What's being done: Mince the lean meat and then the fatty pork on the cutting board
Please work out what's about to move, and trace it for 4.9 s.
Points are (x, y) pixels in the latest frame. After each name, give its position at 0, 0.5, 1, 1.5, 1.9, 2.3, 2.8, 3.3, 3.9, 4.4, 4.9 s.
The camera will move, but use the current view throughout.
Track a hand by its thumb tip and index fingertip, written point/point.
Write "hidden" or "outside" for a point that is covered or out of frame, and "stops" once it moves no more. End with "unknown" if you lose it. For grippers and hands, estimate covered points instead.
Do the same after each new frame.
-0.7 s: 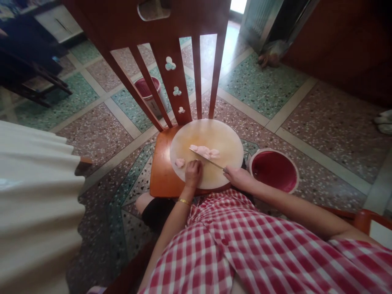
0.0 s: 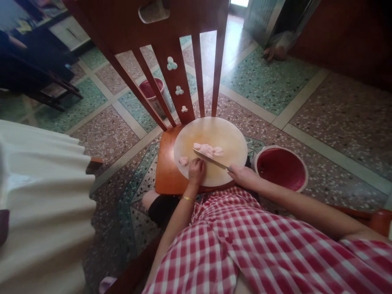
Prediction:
kitchen knife: (213, 161) (193, 157) (206, 164) (210, 163) (206, 164) (210, 164) (192, 161) (206, 167) (211, 157) (213, 162) (206, 162)
small lump of pale pork fat: (183, 161) (183, 161) (183, 161) (183, 161) (183, 161) (183, 161) (183, 161) (183, 161) (183, 161) (183, 160) (197, 165)
left hand: (203, 164)/(204, 162) (202, 165)/(203, 164) (201, 166)/(203, 163) (202, 166)/(203, 163) (201, 167)/(202, 164) (201, 167)/(202, 164) (199, 167)/(200, 165) (198, 168)/(199, 166) (198, 166)/(200, 162) (185, 159)/(184, 156) (200, 170)/(200, 164)
right hand: (227, 173)/(228, 172) (211, 170)/(212, 166) (224, 176)/(225, 175) (223, 175)/(225, 173) (220, 177)/(221, 175) (223, 176)/(224, 174) (209, 173)/(211, 171) (223, 180)/(225, 178) (224, 171)/(225, 170) (228, 173)/(229, 173) (223, 176)/(225, 175)

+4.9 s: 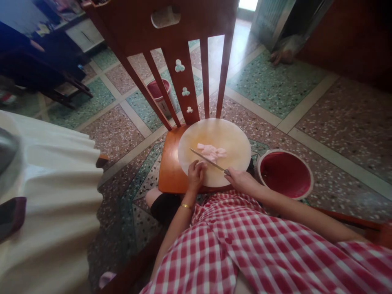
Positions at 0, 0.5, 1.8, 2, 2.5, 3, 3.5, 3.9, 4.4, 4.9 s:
kitchen knife: (209, 162) (197, 160) (213, 162) (207, 165) (194, 161) (206, 168) (208, 165) (203, 168) (204, 165) (200, 166)
right hand: (226, 177)/(228, 176) (213, 173)/(215, 169) (228, 175)/(229, 174) (225, 177)/(227, 176) (209, 172)/(209, 167) (222, 180)/(224, 178) (221, 175)/(223, 173) (221, 180)/(223, 178) (218, 174)/(219, 171) (215, 177)/(216, 174)

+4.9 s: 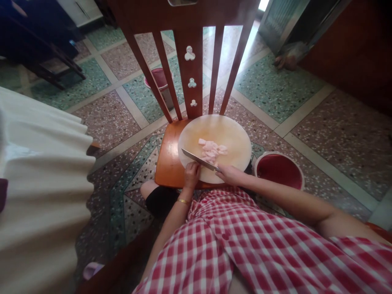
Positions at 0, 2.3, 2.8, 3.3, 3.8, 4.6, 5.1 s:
kitchen knife: (201, 161) hidden hidden (206, 167) (212, 157) (202, 160) (201, 160)
large chunk of fatty pork: hidden hidden hidden outside (196, 164) stops

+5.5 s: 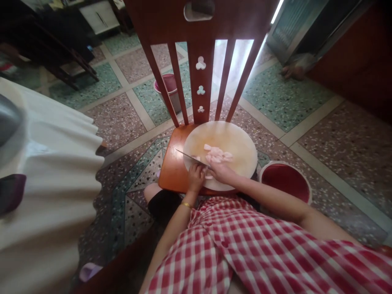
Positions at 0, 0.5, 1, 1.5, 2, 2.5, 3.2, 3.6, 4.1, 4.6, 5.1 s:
kitchen knife: (195, 160) (211, 158) (218, 169) (215, 172) (207, 167) (207, 163) (197, 163) (202, 164) (204, 167) (207, 169) (205, 166)
small dark red piece of lean meat: hidden (198, 157) (190, 145) stops
left hand: (202, 170)/(204, 167) (199, 161)/(202, 158) (191, 146)/(191, 144) (202, 171)/(204, 170) (203, 171)/(204, 170) (202, 171)/(204, 168) (202, 171)/(204, 170) (203, 171)/(204, 169) (200, 171)/(202, 171) stops
right hand: (209, 170)/(208, 160) (225, 175)/(225, 175) (234, 186)/(235, 187) (231, 186)/(233, 185) (223, 179)/(223, 174) (221, 174)/(221, 169) (213, 174)/(211, 165) (217, 175)/(217, 169) (220, 180)/(222, 178) (223, 181)/(224, 179) (225, 179)/(225, 176)

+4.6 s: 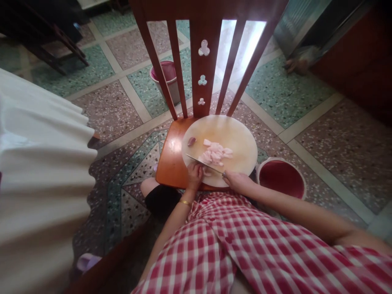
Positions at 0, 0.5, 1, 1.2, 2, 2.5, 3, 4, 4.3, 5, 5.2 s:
kitchen knife: (206, 166) (205, 163) (189, 159) (201, 163) (222, 169) (211, 163) (217, 172) (215, 169) (220, 174) (203, 167) (211, 166)
large chunk of fatty pork: (201, 168) (201, 169) (200, 168) (202, 171) (210, 172) stops
left hand: (201, 168)/(202, 167) (200, 170)/(201, 167) (200, 169)/(201, 168) (201, 169)/(202, 168) (210, 174)/(211, 171) (210, 174)/(210, 170) (210, 175)/(211, 173) stops
right hand: (223, 178)/(224, 176) (225, 176)/(225, 172) (206, 171)/(207, 165) (217, 175)/(218, 172) (241, 184)/(243, 183) (227, 173)/(227, 169) (237, 185)/(239, 183) (236, 183)/(237, 181) (241, 188)/(243, 187) (222, 179)/(223, 176) (228, 178)/(229, 176)

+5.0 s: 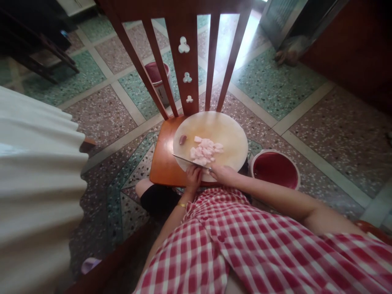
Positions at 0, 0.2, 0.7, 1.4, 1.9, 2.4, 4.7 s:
kitchen knife: (194, 163) (201, 161) (206, 169) (190, 164) (206, 156) (207, 165) (206, 171)
large chunk of fatty pork: (200, 169) (199, 169) (199, 169) (198, 169) (194, 163) (197, 164) hidden
left hand: (201, 171)/(201, 169) (200, 173)/(201, 169) (200, 173)/(201, 171) (200, 173)/(200, 170) (197, 167)/(195, 164) (202, 168)/(204, 164) (201, 172)/(201, 168)
right hand: (212, 174)/(214, 171) (218, 172)/(219, 170) (223, 179)/(226, 177) (208, 173)/(210, 170) (221, 168)/(224, 167) (226, 178)/(228, 176) (216, 179)/(213, 180)

